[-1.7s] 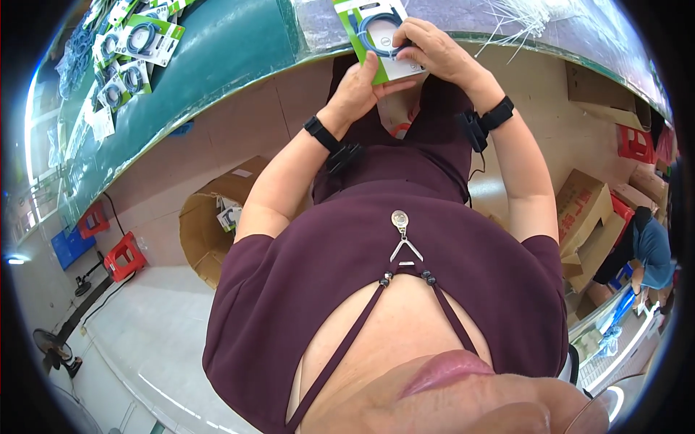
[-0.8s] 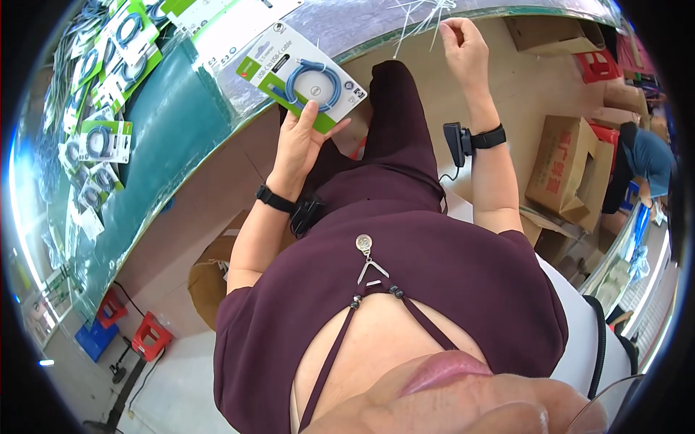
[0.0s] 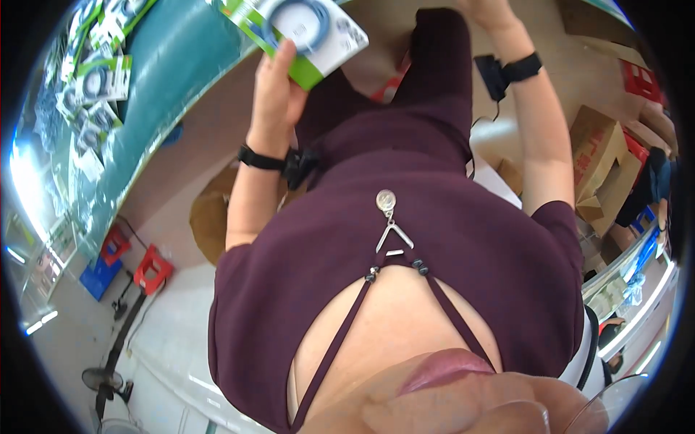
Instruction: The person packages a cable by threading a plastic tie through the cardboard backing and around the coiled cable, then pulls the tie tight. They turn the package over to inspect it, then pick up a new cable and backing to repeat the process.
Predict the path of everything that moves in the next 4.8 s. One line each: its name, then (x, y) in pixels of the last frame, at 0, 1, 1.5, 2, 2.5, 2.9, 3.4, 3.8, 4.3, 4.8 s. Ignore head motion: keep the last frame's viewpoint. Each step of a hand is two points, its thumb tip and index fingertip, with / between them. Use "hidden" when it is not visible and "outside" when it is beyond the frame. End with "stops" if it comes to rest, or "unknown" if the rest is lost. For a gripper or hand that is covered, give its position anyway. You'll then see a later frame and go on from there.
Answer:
green and white backing card: (299, 30) outside outside outside outside outside outside (464, 23) (486, 79) (487, 98)
coiled blue cable: (296, 24) hidden hidden outside outside outside outside hidden hidden hidden
white plastic zip tie: hidden outside (350, 1) (368, 3) (382, 5) (378, 8) hidden hidden hidden hidden
left hand: (282, 46)/(293, 32) outside outside outside outside outside outside outside (437, 12)/outside (438, 25)/outside
right hand: outside (443, 8)/outside (417, 5)/outside outside outside outside outside outside (506, 61)/(480, 42) (467, 44)/(436, 29)

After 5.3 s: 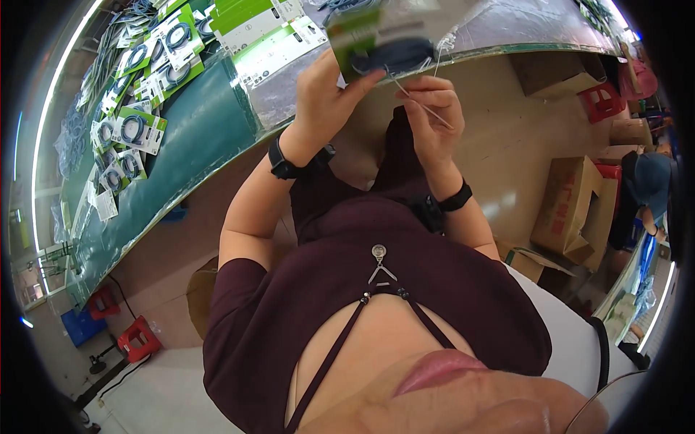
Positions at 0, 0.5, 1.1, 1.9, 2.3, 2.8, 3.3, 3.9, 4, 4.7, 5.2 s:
green and white backing card: (393, 35) (379, 47) (360, 30) (358, 14) (374, 16) (394, 7) (391, 23) (468, 107) (470, 110) (408, 68) (369, 48)
coiled blue cable: (393, 54) (383, 45) (373, 53) (372, 35) (383, 38) (412, 22) (404, 36) (407, 48) (407, 50) (411, 65) (373, 51)
white plastic zip tie: (418, 102) (415, 62) (404, 59) (392, 55) (404, 60) (444, 62) (410, 56) (406, 45) (407, 46) (413, 94) (381, 76)
left hand: (375, 74)/(369, 61) (377, 60)/(371, 49) (370, 68)/(355, 53) (364, 58)/(355, 46) (375, 57)/(367, 47) (403, 45)/(387, 37) (394, 59)/(379, 46) (403, 83)/(405, 71) (402, 83)/(407, 70) (394, 80)/(395, 60) (365, 67)/(366, 54)
right hand: (409, 99)/(414, 79) (418, 65)/(428, 58) (402, 74)/(403, 69) (401, 63)/(402, 56) (411, 73)/(414, 62) (456, 70)/(459, 61) (426, 68)/(424, 58) (425, 104)/(423, 86) (438, 101)/(425, 87) (407, 83)/(415, 52) (409, 65)/(411, 51)

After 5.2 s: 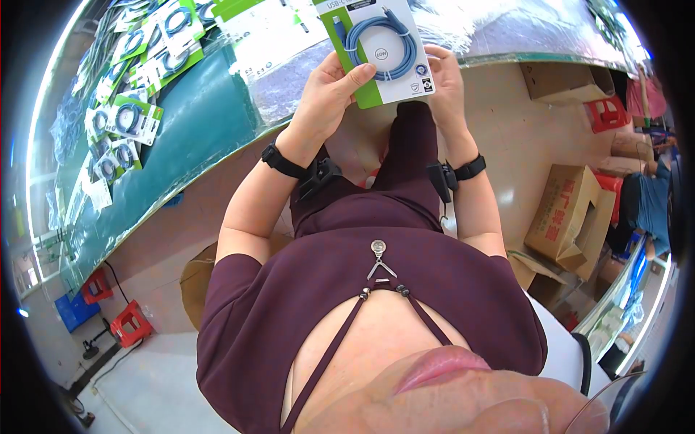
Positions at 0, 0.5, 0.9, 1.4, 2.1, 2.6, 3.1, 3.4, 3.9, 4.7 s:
green and white backing card: (376, 46) (325, 35) (345, 42) (143, 27) hidden hidden hidden hidden hidden hidden
coiled blue cable: (380, 49) (330, 52) (352, 53) (143, 26) hidden hidden hidden hidden hidden hidden
white plastic zip tie: (387, 76) (334, 72) hidden hidden hidden hidden hidden hidden hidden hidden
green and white backing card: hidden hidden hidden (316, 33) (320, 43) (336, 66) (328, 64) (321, 67) (316, 73) (318, 81)
coiled blue cable: hidden hidden hidden hidden outside outside (372, 12) (357, 33) (345, 55) (340, 53)
left hand: (370, 66)/(372, 52) (325, 70)/(319, 64) (343, 73)/(334, 66) (156, 31)/(168, 29) (345, 86)/(341, 55) (356, 117)/(351, 94) (320, 89)/(334, 92) (315, 85)/(327, 88) (313, 93)/(317, 91) (317, 96)/(318, 91)
right hand: (417, 65)/(420, 50) (361, 20)/(360, 8) (359, 21)/(354, 16) (396, 50)/(394, 39) (401, 1)/outside outside (401, 14)/(388, 17) (378, 26)/(369, 31) (355, 43)/(361, 40) (355, 91)/(348, 60)

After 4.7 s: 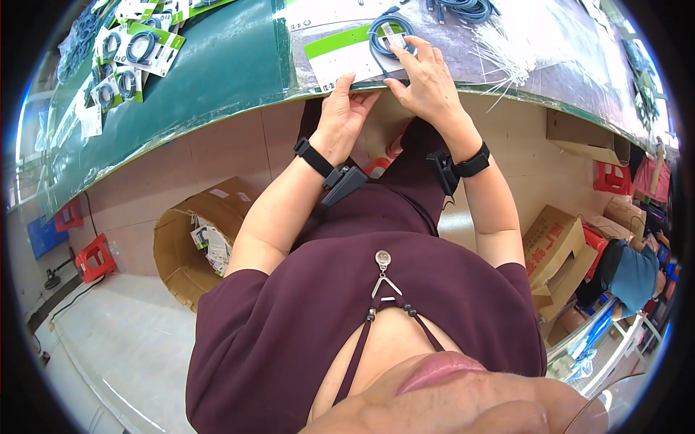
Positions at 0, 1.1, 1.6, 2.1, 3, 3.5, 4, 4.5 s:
green and white backing card: (356, 56) (377, 79) (374, 85) (379, 94) (387, 103) (387, 111) (387, 113) (383, 102)
coiled blue cable: (391, 36) (390, 71) (389, 78) (386, 86) (390, 94) (391, 100) (390, 105) (390, 97)
left hand: (351, 71)/(352, 67) (380, 86)/(383, 75) (381, 86)/(382, 76) (368, 92)/(380, 89) (380, 110)/(385, 101) (385, 117)/(385, 103) (381, 121)/(384, 107) (379, 107)/(376, 90)
right hand: (393, 80)/(397, 45) (408, 93)/(399, 77) (410, 98)/(402, 79) (406, 107)/(396, 97) (397, 120)/(397, 112) (396, 122)/(407, 116) stops

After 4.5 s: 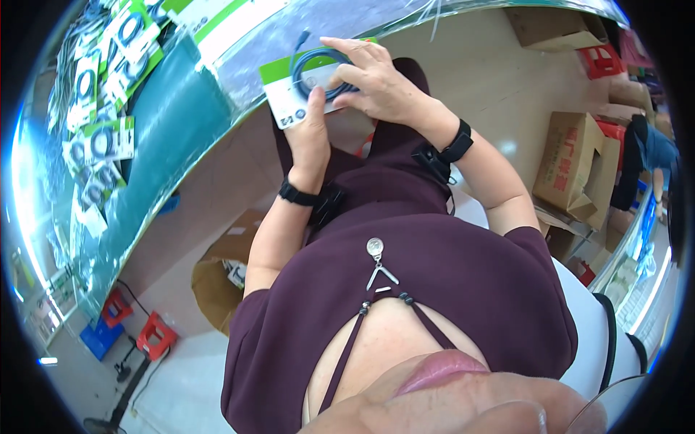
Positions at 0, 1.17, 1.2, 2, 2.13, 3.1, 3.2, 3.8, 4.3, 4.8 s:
green and white backing card: (318, 82) (325, 68) (323, 67) (308, 26) (310, 25) (314, 36) (314, 38) (299, 38) (321, 42) (313, 38)
coiled blue cable: (323, 75) (314, 62) (311, 61) (288, 30) (289, 30) (290, 33) (289, 32) (288, 30) (314, 38) (323, 35)
white plastic zip tie: hidden (399, 22) (393, 18) (325, 61) (325, 60) hidden hidden (313, 78) hidden hidden
left hand: (318, 89)/(308, 75) (300, 80)/(297, 67) (297, 79)/(295, 66) (273, 51)/(286, 49) (275, 50)/(288, 48) (284, 52)/(296, 45) (282, 51)/(294, 43) (290, 56)/(288, 45) (312, 61)/(305, 50) (309, 62)/(307, 55)
right hand: (340, 90)/(346, 79) (406, 11)/(404, 9) (402, 10)/(399, 7) (339, 57)/(337, 52) (337, 55)/(335, 50) (337, 59)/(335, 42) (341, 59)/(338, 41) (363, 81)/(362, 67) (356, 72)/(349, 73) (349, 70)/(346, 67)

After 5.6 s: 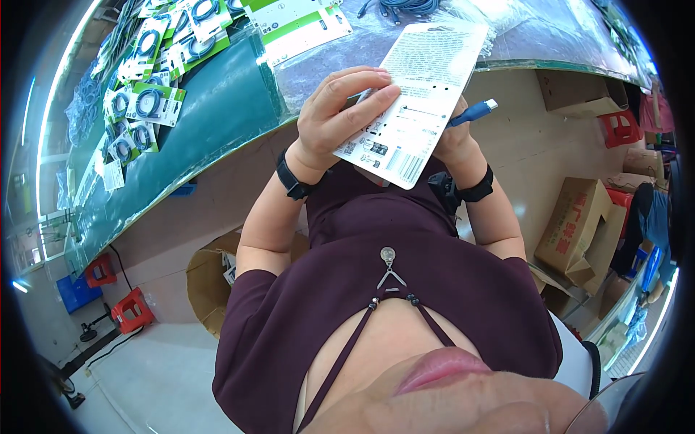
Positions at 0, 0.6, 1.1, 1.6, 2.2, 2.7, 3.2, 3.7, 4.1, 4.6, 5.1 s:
green and white backing card: (415, 104) (422, 95) (436, 111) (441, 124) (440, 127) (430, 119) (374, 47) (378, 55) stops
coiled blue cable: (471, 112) (481, 130) (485, 159) (480, 181) (479, 180) (471, 172) (390, 58) (384, 53) (392, 56) (392, 58) (381, 54)
white plastic zip tie: hidden hidden hidden hidden hidden hidden (395, 101) (395, 61) (395, 73) (394, 72) (384, 71)
left hand: (389, 114)/(398, 89) (396, 102)/(398, 79) (403, 114)/(414, 95) (408, 127)/(417, 103) (406, 128)/(418, 106) (400, 121)/(410, 100) (374, 69)/(367, 59) (374, 69)/(366, 54) (379, 70)/(374, 63) (381, 74)/(377, 72) (376, 67)/(374, 65)
right hand: (399, 114)/(399, 95) (399, 130)/(392, 109) (388, 153)/(372, 146) (385, 170)/(369, 160) (396, 154)/(383, 150) (433, 163)/(425, 164) (410, 113)/(415, 111) (408, 70)/(412, 67) (408, 77)/(409, 70) (406, 75)/(407, 70) (392, 73)/(398, 70)

